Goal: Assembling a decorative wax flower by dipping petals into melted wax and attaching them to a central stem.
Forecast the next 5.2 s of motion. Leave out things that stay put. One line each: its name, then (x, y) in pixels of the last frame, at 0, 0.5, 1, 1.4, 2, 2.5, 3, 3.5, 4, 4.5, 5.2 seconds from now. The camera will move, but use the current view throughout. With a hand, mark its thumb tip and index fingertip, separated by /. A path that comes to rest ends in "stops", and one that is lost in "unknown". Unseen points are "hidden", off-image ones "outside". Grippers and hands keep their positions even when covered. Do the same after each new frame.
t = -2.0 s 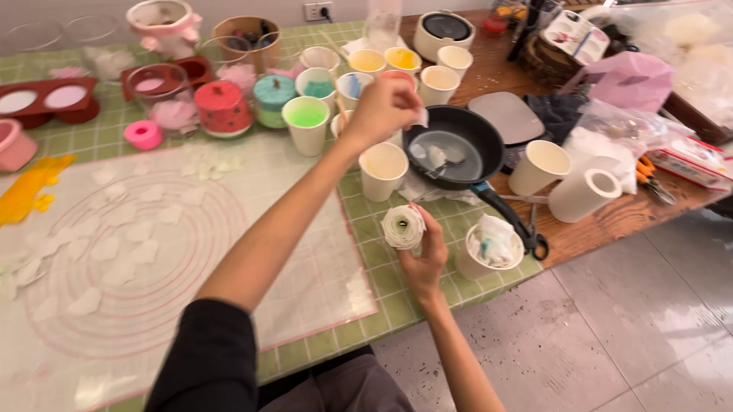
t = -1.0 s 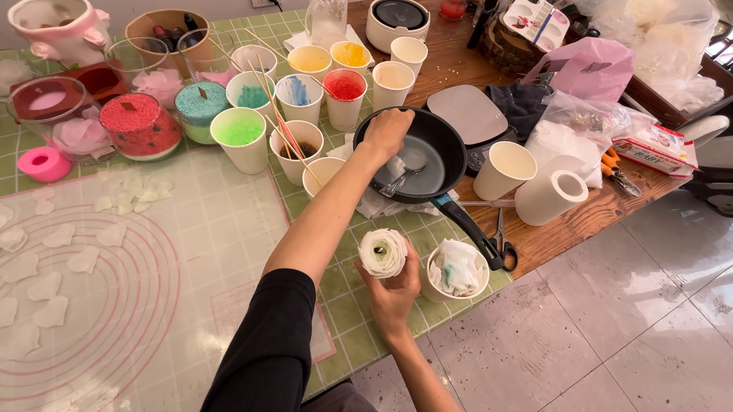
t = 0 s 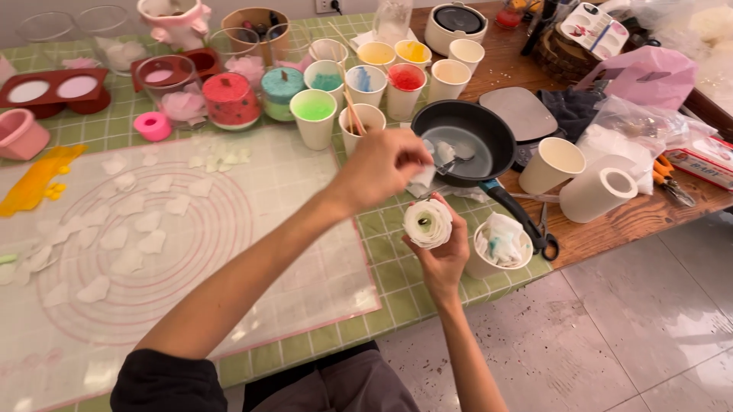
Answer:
white wax flower on a green stem: (427, 223) (423, 226) (418, 228) (410, 226) (407, 216) (401, 207) (396, 210) (398, 216) (399, 220) (392, 211) (403, 193)
left hand: (421, 168)/(426, 160) (417, 203)/(420, 200) (413, 206)/(418, 202) (400, 206)/(411, 192) (388, 198)/(398, 186) (367, 193)/(375, 175) (397, 248)/(373, 172) (388, 238)/(374, 180) (382, 235)/(374, 181) (385, 235)/(368, 172) (402, 224)/(378, 153)
right hand: (404, 238)/(437, 202) (403, 243)/(430, 211) (398, 247)/(416, 207) (390, 248)/(410, 204) (389, 238)/(403, 203) (383, 228)/(397, 194) (389, 226)/(405, 190) (385, 230)/(402, 201) (386, 230)/(406, 201) (383, 236)/(398, 199) (393, 213)/(403, 186)

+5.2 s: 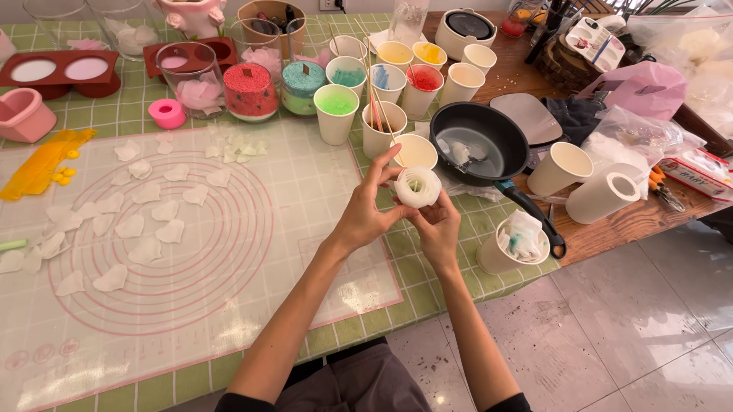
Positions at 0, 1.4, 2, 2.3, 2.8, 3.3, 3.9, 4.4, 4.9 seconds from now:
white wax flower on a green stem: (418, 187) (426, 207) (414, 204) (425, 206) (450, 205) (419, 205) (395, 205) stops
left hand: (419, 215)/(398, 146) (432, 244)/(414, 168) (432, 227)/(410, 164) (440, 235)/(426, 172) (291, 177)/(283, 182) (27, 210)/(19, 199) (51, 204)/(36, 200) (58, 208)/(44, 212) (43, 214)/(54, 212)
right hand: (407, 206)/(415, 180) (413, 218)/(428, 192) (414, 217)/(431, 186) (404, 215)/(432, 184) (425, 210)/(447, 189) (396, 215)/(414, 188) (376, 223)/(385, 187) stops

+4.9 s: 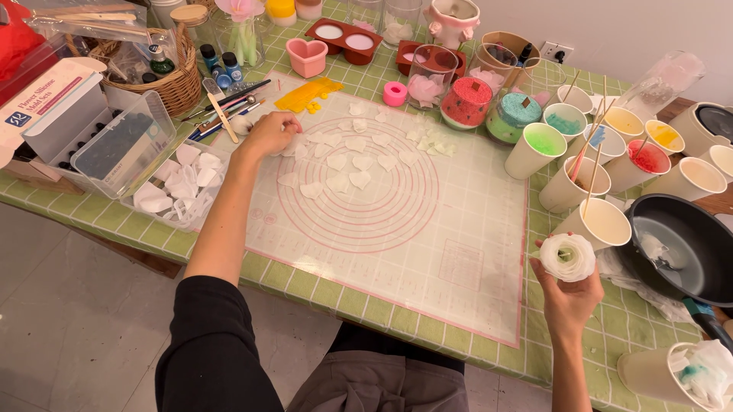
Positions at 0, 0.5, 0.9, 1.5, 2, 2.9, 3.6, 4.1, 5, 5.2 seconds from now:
white wax flower on a green stem: (567, 257) (575, 261) (582, 276) (608, 300) (631, 310) (633, 307) (617, 291) (611, 285) (624, 280) (624, 279)
white wax petal: (293, 136) (287, 124) (381, 116) (714, 208) hidden hidden (638, 257) (641, 263) hidden hidden
left hand: (291, 128)/(296, 131) (294, 128)/(292, 121) (374, 123)/(381, 108) (714, 201)/(721, 203) (706, 256)/(712, 259) (691, 255)/(694, 258) (634, 246)/(631, 243) (637, 258)/(635, 251) (638, 255)/(633, 251) (638, 250)/(634, 249)
right hand: (535, 262)/(565, 236) (541, 266)/(573, 240) (554, 277)/(582, 258) (574, 292)/(610, 278) (598, 294)/(649, 292) (599, 292)/(643, 290) (585, 289)/(629, 279) (582, 288)/(607, 278) (591, 280)/(611, 263) (590, 279)/(603, 262)

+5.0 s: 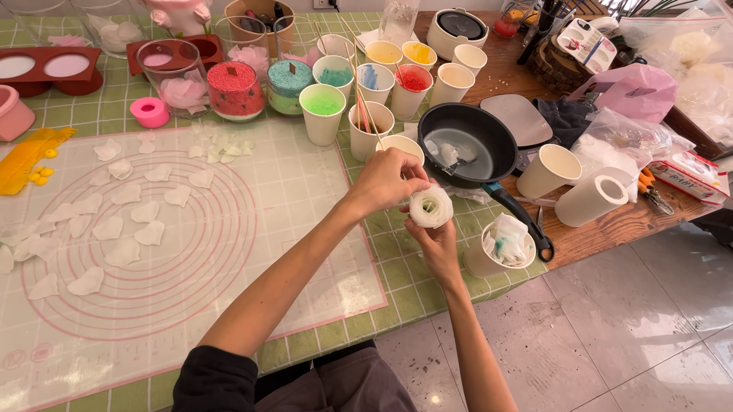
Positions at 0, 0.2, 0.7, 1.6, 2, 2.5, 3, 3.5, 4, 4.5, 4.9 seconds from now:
white wax flower on a green stem: (431, 207) (430, 206) (412, 176) (389, 187) (390, 188) (391, 193) (392, 203) (387, 204) (382, 207) (382, 207) (387, 203)
left hand: (426, 186)/(423, 184) (425, 182)/(423, 181) (382, 166)/(387, 148) (390, 211)/(378, 168) (392, 211)/(379, 168) (392, 220)/(380, 174) (380, 224)/(384, 180) (388, 223)/(384, 174) (387, 223)/(383, 185) (391, 225)/(383, 188) (393, 233)/(388, 180)
right hand: (410, 221)/(418, 198) (409, 220)/(412, 199) (387, 188)/(392, 169) (370, 202)/(374, 180) (375, 204)/(385, 180) (373, 205)/(382, 177) (370, 210)/(396, 172) (370, 213)/(380, 187) (368, 216)/(375, 193) (365, 215)/(373, 190) (366, 216)/(381, 190)

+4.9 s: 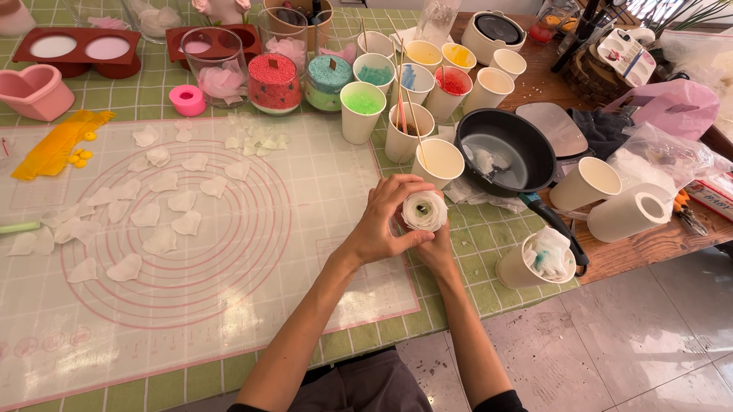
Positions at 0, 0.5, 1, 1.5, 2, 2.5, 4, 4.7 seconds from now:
white wax flower on a green stem: (424, 211) (434, 204) (446, 203) (442, 188) (457, 190) (453, 194) (436, 194) (445, 204)
left hand: (433, 243)/(430, 188) (426, 222)/(415, 164) (433, 227)/(423, 180) (422, 206)/(413, 169) (395, 184)/(398, 183) (414, 202)/(412, 189) (409, 205)/(408, 192) (391, 197)/(392, 197)
right hand: (398, 221)/(415, 195) (408, 213)/(422, 181) (415, 202)/(442, 184) (423, 203)/(441, 180) (469, 204)/(435, 179) (471, 207)/(427, 186) (414, 213)/(416, 182) (434, 220)/(441, 199)

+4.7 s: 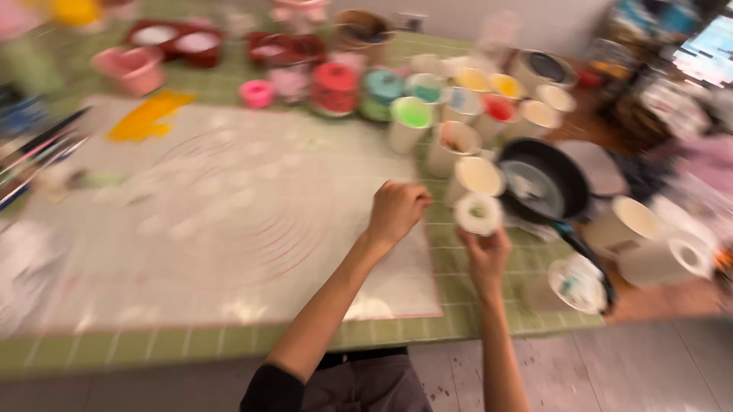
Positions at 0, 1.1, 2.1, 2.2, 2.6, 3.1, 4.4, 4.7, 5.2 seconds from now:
white wax flower on a green stem: (478, 214) (483, 215) (529, 235) (527, 235) (529, 233) (519, 233) (509, 234) stops
left hand: (427, 199)/(428, 199) (151, 180)/(150, 176) (533, 147)/(538, 151) (527, 148)/(532, 152) (526, 141)/(532, 145) (525, 160)/(527, 156) (514, 211)/(517, 210) (510, 210)/(516, 212) (507, 205)/(514, 195)
right hand: (465, 227)/(474, 209) (474, 225)/(472, 203) (508, 241)/(529, 227) (509, 241)/(529, 227) (511, 240)/(531, 225) (494, 240)/(529, 222) (484, 241)/(519, 224) (482, 242)/(506, 219) (481, 239)/(505, 216)

